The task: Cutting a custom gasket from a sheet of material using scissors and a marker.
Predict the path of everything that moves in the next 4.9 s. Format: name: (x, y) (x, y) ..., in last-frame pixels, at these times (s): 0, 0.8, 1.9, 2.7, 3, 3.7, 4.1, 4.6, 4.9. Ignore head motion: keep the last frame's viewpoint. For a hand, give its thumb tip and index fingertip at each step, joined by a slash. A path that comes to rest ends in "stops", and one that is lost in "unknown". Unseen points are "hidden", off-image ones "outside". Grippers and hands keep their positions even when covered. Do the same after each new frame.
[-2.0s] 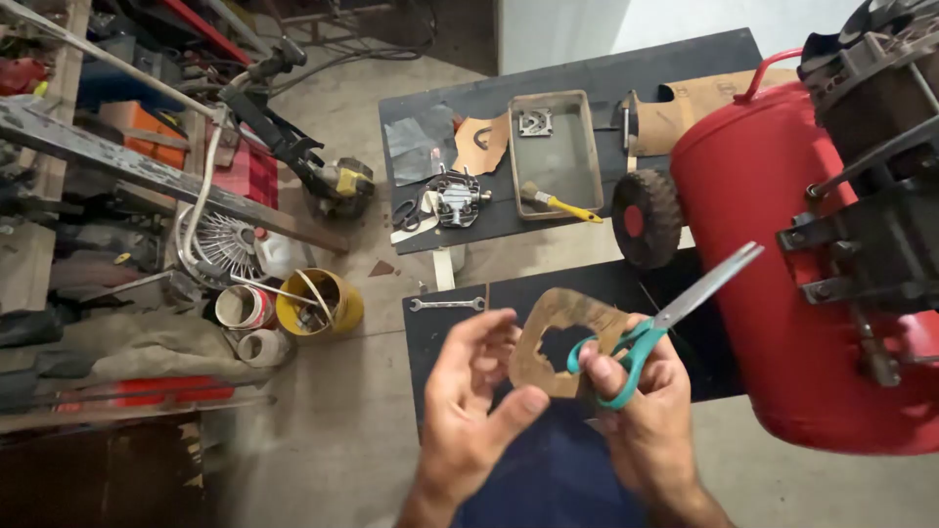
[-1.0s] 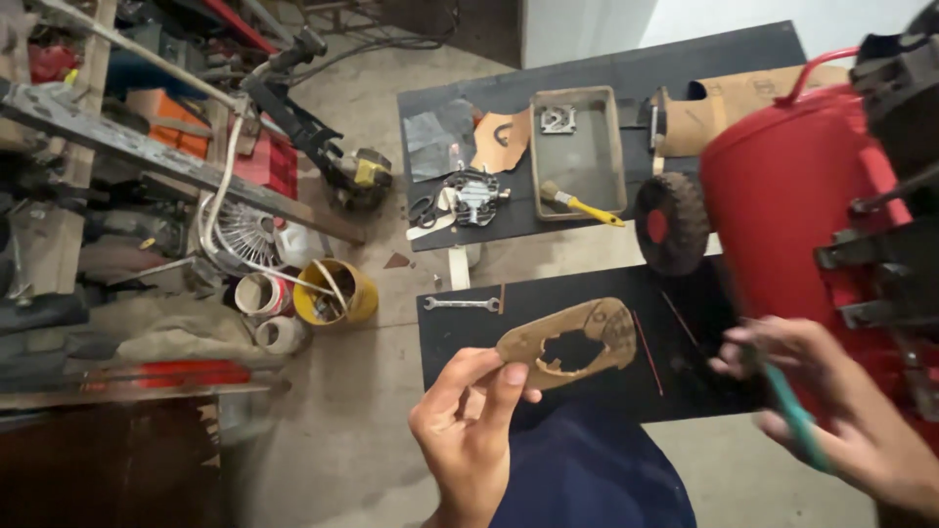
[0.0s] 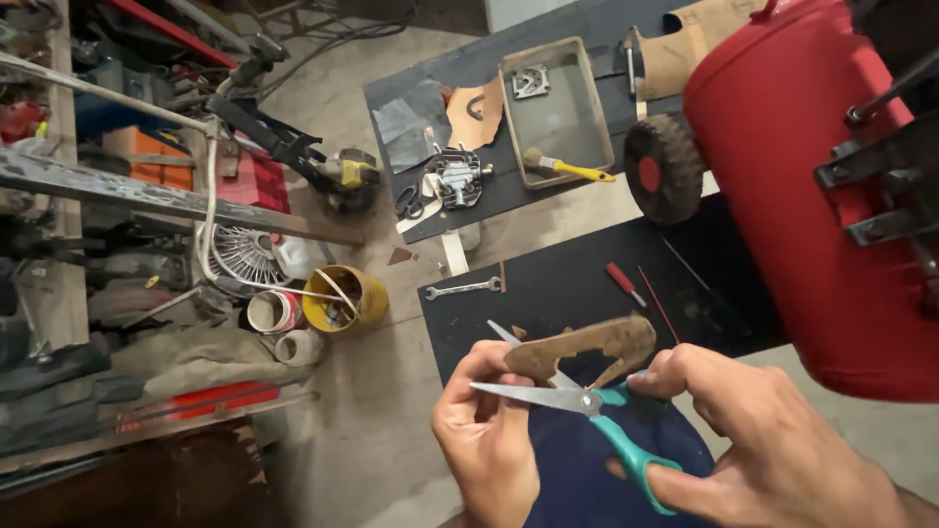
brown paper gasket: (582, 356) (571, 354) (579, 352) (568, 344) (522, 323) (552, 321) (567, 328) (583, 319) (585, 309)
teal-handled scissors: (588, 402) (580, 412) (584, 406) (600, 419) (668, 372) (578, 337) stops
left hand: (522, 369)/(519, 377) (513, 385)/(515, 393) (523, 389)/(518, 392) (514, 380)/(511, 379) (480, 374)/(467, 369) (496, 347)/(494, 340) (510, 340)/(504, 333) (528, 337)/(513, 332) (536, 346)/(518, 342)
right hand: (628, 463)/(640, 394) (612, 479)/(637, 400) (614, 472)/(641, 395) (636, 498)/(637, 372) (680, 425)/(678, 371) (595, 342)/(592, 342) (593, 341)/(589, 334) (596, 369)/(583, 350) (567, 357)/(563, 345)

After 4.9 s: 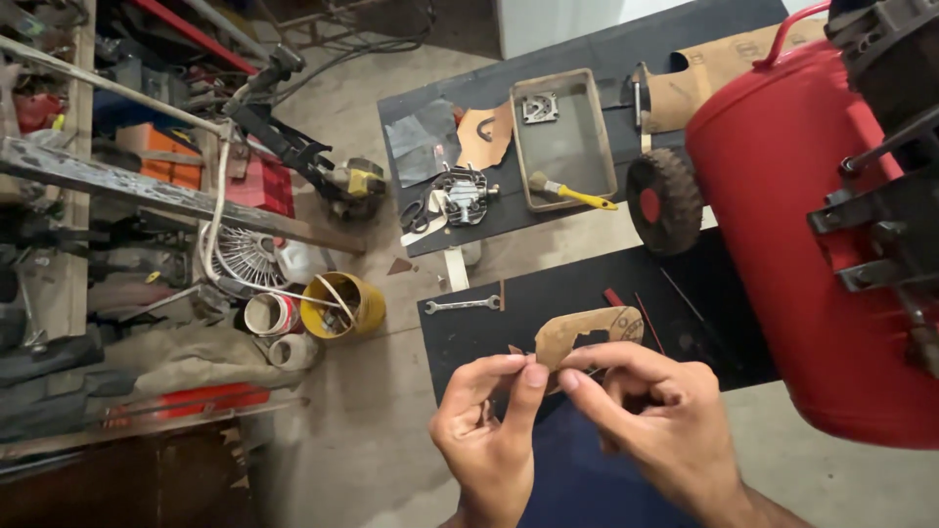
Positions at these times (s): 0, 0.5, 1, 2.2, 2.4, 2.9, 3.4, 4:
brown paper gasket: (587, 337) (579, 345) (571, 356) (573, 385) (573, 391) (590, 407) (618, 396) (605, 365)
left hand: (537, 370)/(520, 365) (543, 374)/(517, 363) (512, 369)/(499, 366) (532, 409)/(523, 369) (548, 413)/(517, 384) (552, 417)/(525, 387) (599, 414)/(617, 385) (594, 373)/(547, 334)
right hand: (567, 383)/(564, 371) (564, 386)/(563, 385) (640, 373)/(665, 405) (617, 385)/(620, 351) (632, 387)/(619, 357) (659, 418)/(621, 393) (671, 385)/(656, 355) (630, 354)/(621, 319)

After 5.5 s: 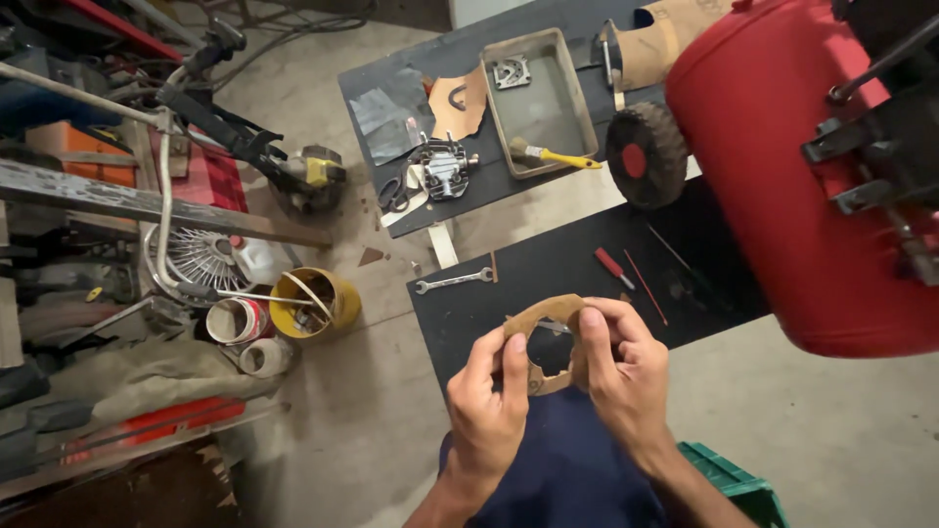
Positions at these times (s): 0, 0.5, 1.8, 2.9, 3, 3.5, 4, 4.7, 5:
brown paper gasket: (547, 345) (587, 333) (474, 326) (492, 337) stops
teal-handled scissors: (558, 331) (558, 331) (558, 331) (577, 287) (591, 298) stops
triangular brown paper scrap: (514, 311) (514, 311) (514, 311) (514, 311) (514, 311) (514, 311) (514, 311) (547, 293) (547, 296)
left hand: (519, 346)/(517, 333) (520, 334)/(535, 311) (446, 323)/(469, 333) (472, 343)/(481, 349) (474, 349)/(475, 356) (505, 335)/(502, 324) (486, 258)/(488, 255) (524, 315)/(534, 298) (531, 313)/(534, 300)
right hand: (589, 315)/(579, 311) (622, 300)/(605, 315) (600, 354)/(581, 361) (575, 288)/(576, 275) (564, 313)/(563, 305) (579, 360)/(584, 354) (643, 322)/(645, 317) (633, 314)/(629, 298) (621, 319)/(624, 305)

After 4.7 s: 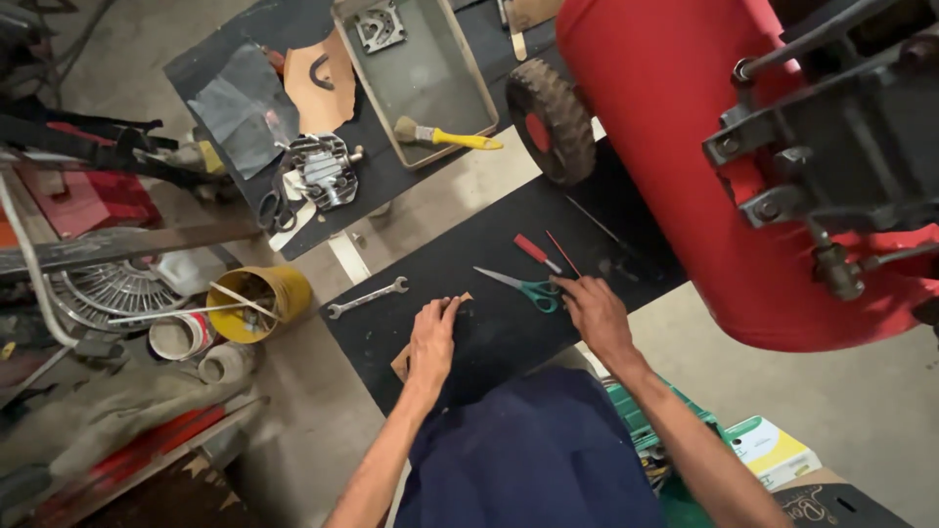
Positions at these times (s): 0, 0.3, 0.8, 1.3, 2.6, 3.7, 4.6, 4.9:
triangular brown paper scrap: (465, 296) (466, 299) (552, 293) hidden hidden hidden hidden hidden
irregular brown paper scrap: hidden hidden (575, 310) (539, 325) hidden hidden hidden hidden
left hand: (447, 320)/(456, 298) (456, 314)/(457, 298) (543, 300)/(547, 295) (546, 335)/(548, 330) (471, 308)/(513, 317) (394, 348)/(417, 349) (597, 255)/(585, 252) (620, 207)/(620, 205)
right hand: (561, 298)/(555, 282) (552, 302)/(554, 284) (580, 313)/(587, 296) (537, 336)/(543, 327) (551, 304)/(559, 296) (503, 350)/(505, 341) (606, 340)/(604, 339) (628, 350)/(624, 348)

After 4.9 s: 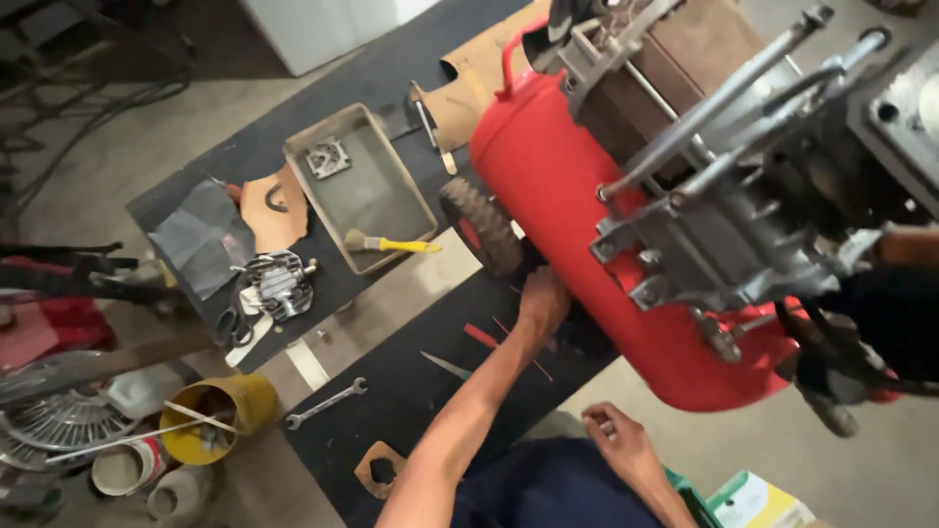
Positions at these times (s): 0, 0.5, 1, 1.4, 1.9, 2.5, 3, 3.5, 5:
brown paper gasket: (381, 469) (381, 469) (381, 469) (381, 469) (382, 470) (384, 446) (414, 433) stops
red-handled craft knife: (481, 336) (481, 336) (481, 336) (481, 336) (477, 336) (504, 325) (481, 395) (466, 413) (458, 428)
left hand: (562, 284)/(562, 282) (467, 216)/(461, 233) (366, 131)/(379, 127) (306, 466)/(304, 460) (378, 478)/(359, 481) (384, 466)/(380, 459) (422, 450)/(406, 486) (427, 439)/(404, 419) (419, 437)/(399, 419)
right hand: (587, 421)/(584, 420) (609, 408)/(609, 405) (613, 405)/(612, 406) (521, 398)/(519, 391) (484, 348)/(484, 339) (500, 336)/(507, 321) (468, 400)/(480, 386) (439, 414)/(453, 408) (434, 423)/(438, 420)

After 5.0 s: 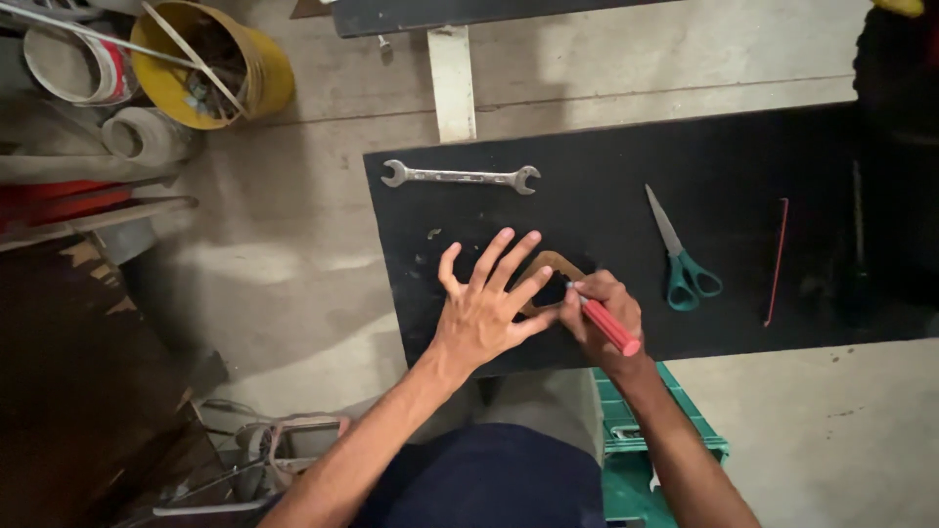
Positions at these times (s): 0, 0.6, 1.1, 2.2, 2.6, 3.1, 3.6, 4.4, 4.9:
red-handled craft knife: (606, 321) (606, 321) (603, 324) (639, 317) (610, 322) (606, 315) (605, 321) (664, 335) (648, 330)
left hand: (563, 311)/(548, 271) (557, 308)/(547, 270) (554, 308)/(546, 272) (564, 312)/(558, 280) (558, 310)/(548, 252) (555, 310)/(551, 255) (557, 310)/(547, 255) (572, 311)/(545, 258) (540, 328)/(540, 289)
right hand: (569, 291)/(580, 292) (571, 287)/(580, 288) (575, 286)/(582, 295) (606, 286)/(617, 280) (571, 292)/(584, 290) (570, 285)/(582, 286) (579, 287)/(588, 297) (628, 298)/(635, 297) (615, 295)/(626, 294)

